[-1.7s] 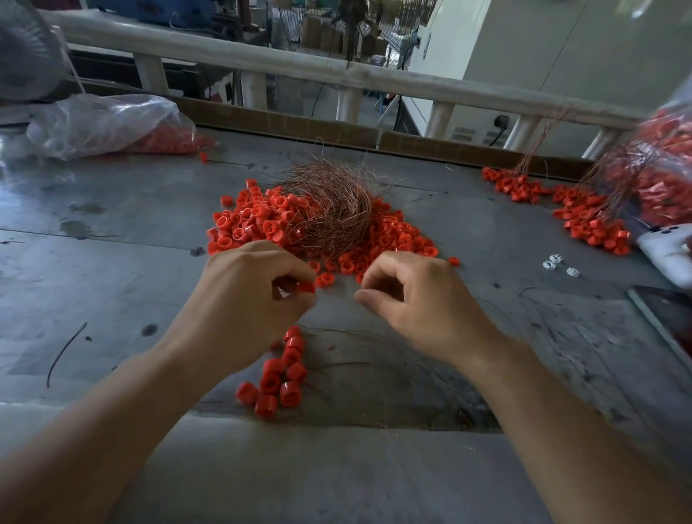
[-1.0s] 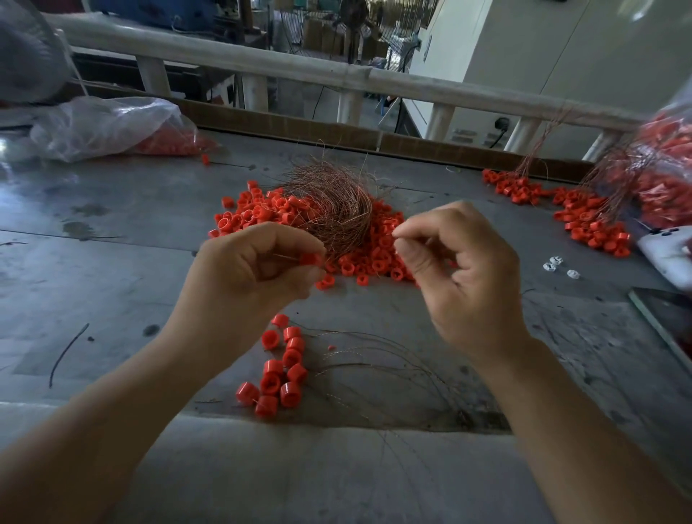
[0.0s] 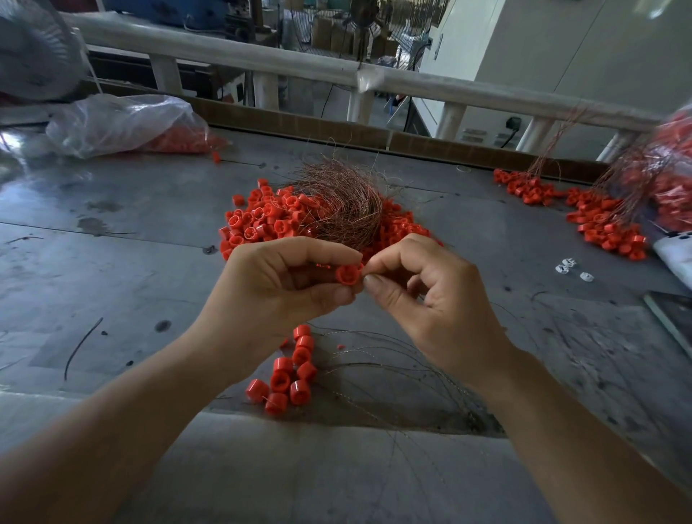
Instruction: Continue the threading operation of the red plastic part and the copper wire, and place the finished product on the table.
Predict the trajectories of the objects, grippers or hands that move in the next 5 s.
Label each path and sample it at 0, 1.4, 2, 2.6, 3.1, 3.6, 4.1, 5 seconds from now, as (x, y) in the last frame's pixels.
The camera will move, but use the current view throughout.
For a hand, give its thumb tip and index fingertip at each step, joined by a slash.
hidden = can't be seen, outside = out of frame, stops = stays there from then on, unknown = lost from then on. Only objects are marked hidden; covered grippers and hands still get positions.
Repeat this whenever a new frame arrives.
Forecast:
red plastic cap: (348, 274) (353, 272) (347, 278) (349, 289) (350, 289) (349, 286) (347, 283) (340, 283)
thin copper wire: (363, 274) (373, 275) (389, 287) (376, 309) (391, 315) (393, 312) (390, 313) (378, 337)
red plastic insert: hidden hidden hidden hidden (398, 257) (382, 262) (379, 261) (347, 282)
left hand: (347, 303)/(362, 261) (340, 292)/(365, 258) (339, 296)/(362, 273) (339, 305)/(370, 284) (340, 306)/(370, 284) (340, 302)/(370, 277) (336, 299)/(365, 272) (337, 299)/(352, 273)
right hand: (360, 277)/(356, 279) (368, 275)/(385, 253) (383, 254)/(399, 262) (371, 282)/(368, 275) (402, 253)/(389, 247) (386, 261)/(374, 251) (383, 262)/(366, 250) (338, 291)/(344, 251)

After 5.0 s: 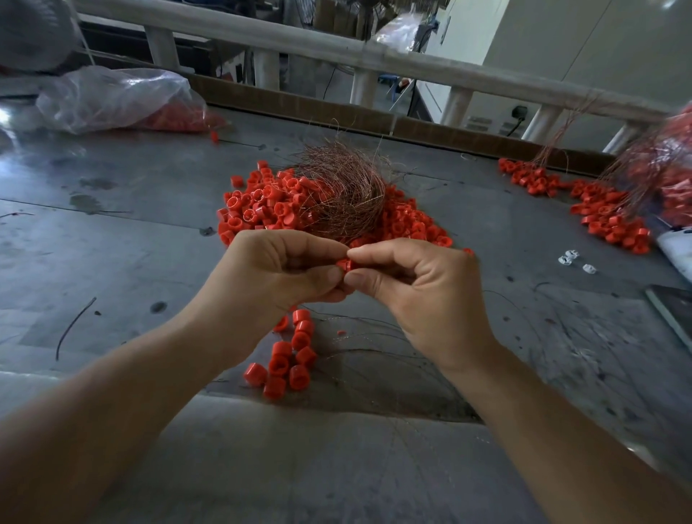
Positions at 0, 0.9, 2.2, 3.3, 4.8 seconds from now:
red plastic cap: (343, 266) (354, 284) (352, 288) hidden (309, 323)
thin copper wire: (381, 322) (378, 333) (389, 365) (386, 364) (392, 372)
red plastic insert: (349, 265) (358, 284) (356, 288) hidden hidden
left hand: (339, 282)/(356, 256) (349, 299)/(379, 263) (376, 307)/(377, 226) (313, 297)/(334, 287) (311, 261)/(316, 247)
right hand: (340, 274)/(347, 233) (336, 293)/(324, 269) (341, 293)/(334, 285) (349, 298)/(353, 302) (374, 276)/(377, 281)

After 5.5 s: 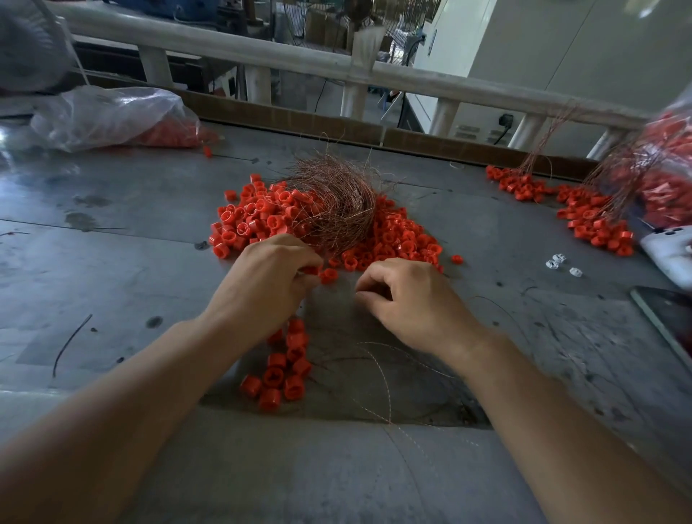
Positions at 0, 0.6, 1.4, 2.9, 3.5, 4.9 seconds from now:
red plastic cap: (310, 271) (315, 277) (325, 279) (316, 285) (317, 286) hidden
thin copper wire: hidden hidden hidden hidden (359, 246) (348, 272)
left hand: (313, 277)/(321, 261) (315, 284)/(331, 267) (329, 286)/(339, 269) (319, 290)/(331, 275) (320, 293)/(330, 277) (344, 285)/(346, 275)
right hand: (351, 290)/(351, 288) (340, 291)/(321, 256) (337, 289)/(329, 249) (355, 253)/(352, 224) (365, 249)/(365, 243) (352, 270)/(336, 266)

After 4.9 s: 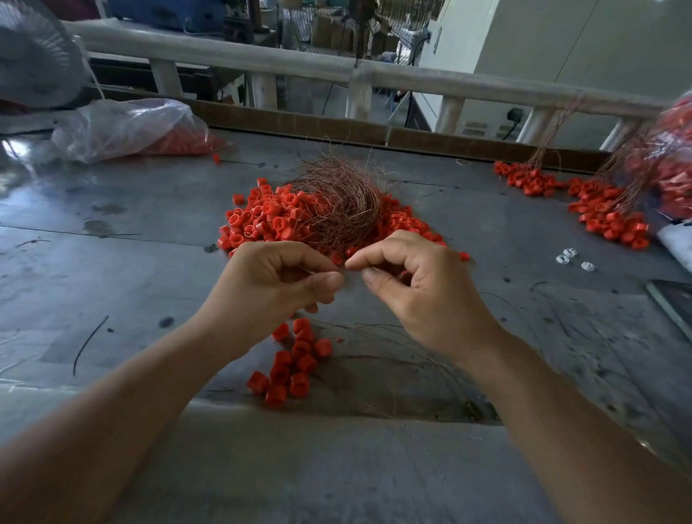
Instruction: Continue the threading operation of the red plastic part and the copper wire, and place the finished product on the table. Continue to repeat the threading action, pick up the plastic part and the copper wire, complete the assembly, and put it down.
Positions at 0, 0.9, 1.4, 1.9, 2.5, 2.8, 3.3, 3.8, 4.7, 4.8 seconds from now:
red plastic cap: hidden (330, 275) (335, 273) (336, 271) (342, 263) (342, 263) (338, 260) (340, 263) (337, 266) (338, 269)
thin copper wire: (350, 270) (357, 260) (358, 258) (349, 274) (359, 267) (359, 266) (359, 266) (358, 263) (358, 279) (359, 282)
left hand: (345, 283)/(349, 274) (343, 296)/(341, 264) (336, 293)/(350, 259) (341, 296)/(344, 264) (343, 281)/(352, 251) (328, 279)/(350, 254) (328, 283)/(351, 254) (327, 287)/(351, 251) (326, 283)/(350, 259) (326, 286)/(350, 263)
right hand: (355, 269)/(339, 265) (359, 260)/(361, 263) (359, 261)/(361, 264) (341, 280)/(340, 278) (352, 269)/(357, 273) (352, 269)/(357, 272) (356, 269)/(355, 273) (352, 266)/(354, 272) (338, 284)/(343, 287) (336, 288)/(339, 289)

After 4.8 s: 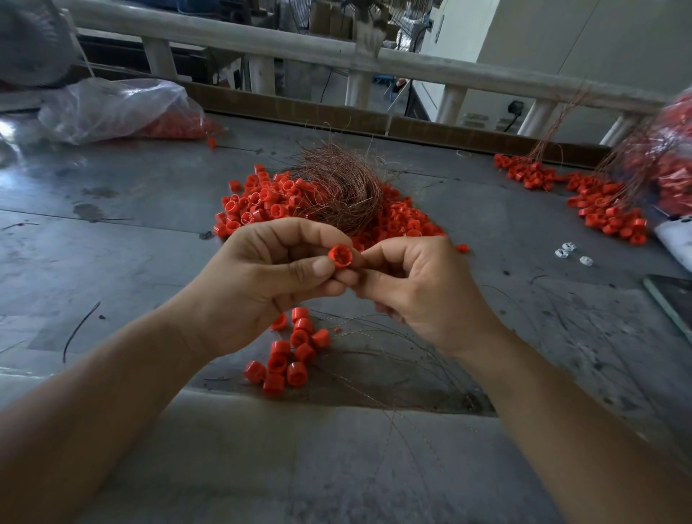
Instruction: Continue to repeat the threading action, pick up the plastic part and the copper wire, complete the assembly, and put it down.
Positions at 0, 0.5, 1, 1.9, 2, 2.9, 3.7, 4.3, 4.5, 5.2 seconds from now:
red plastic cap: (341, 256) (342, 263) (343, 263) (344, 266) (343, 265) (339, 268) (341, 275) (344, 273) (344, 277) (349, 287)
thin copper wire: (361, 270) (383, 306) (388, 311) (389, 319) (389, 319) (378, 321) (377, 329) (383, 318) (383, 321) (392, 367)
red plastic insert: hidden hidden hidden (376, 252) (373, 254) (347, 265) (345, 274) (347, 274) (347, 277) (352, 287)
left hand: (327, 273)/(352, 250) (332, 281)/(352, 259) (336, 278)/(356, 259) (337, 281)/(360, 260) (334, 282)/(361, 261) (333, 283)/(349, 263) (334, 289)/(356, 277) (337, 289)/(362, 274) (337, 294)/(362, 279) (373, 309)/(366, 244)
right hand: (337, 277)/(340, 277) (416, 248)/(413, 247) (403, 251)/(402, 251) (368, 261)/(365, 246) (367, 261)/(360, 245) (339, 278)/(338, 252) (337, 286)/(336, 261) (336, 282)/(337, 249) (331, 285)/(338, 257) (331, 287)/(336, 285)

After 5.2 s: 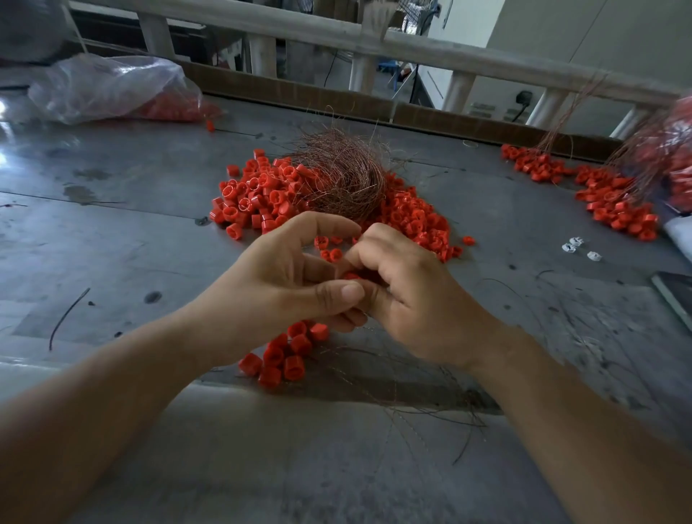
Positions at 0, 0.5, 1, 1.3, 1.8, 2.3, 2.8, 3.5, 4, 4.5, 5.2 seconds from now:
red plastic cap: (350, 278) (351, 282) hidden hidden hidden (316, 287) stops
thin copper wire: (395, 362) (389, 343) (384, 324) (380, 313) (379, 351) (375, 357) stops
left hand: (377, 301)/(369, 233) (367, 298)/(371, 230) (352, 266)/(355, 223) (314, 251)/(338, 211) (267, 223)/(283, 207) (238, 230)/(237, 207) (271, 226)/(278, 211) (329, 261)/(330, 248) (333, 261)/(333, 249) (331, 264)/(333, 250) (325, 259)/(331, 245)
right hand: (332, 277)/(337, 276) (336, 281)/(340, 285) (322, 287)/(330, 244) (353, 246)/(358, 245) (337, 294)/(342, 296) (349, 282)/(357, 286) (365, 266)/(370, 272) (342, 268)/(339, 225) (336, 262)/(339, 203) (358, 244)/(363, 216) (367, 231)/(369, 224)

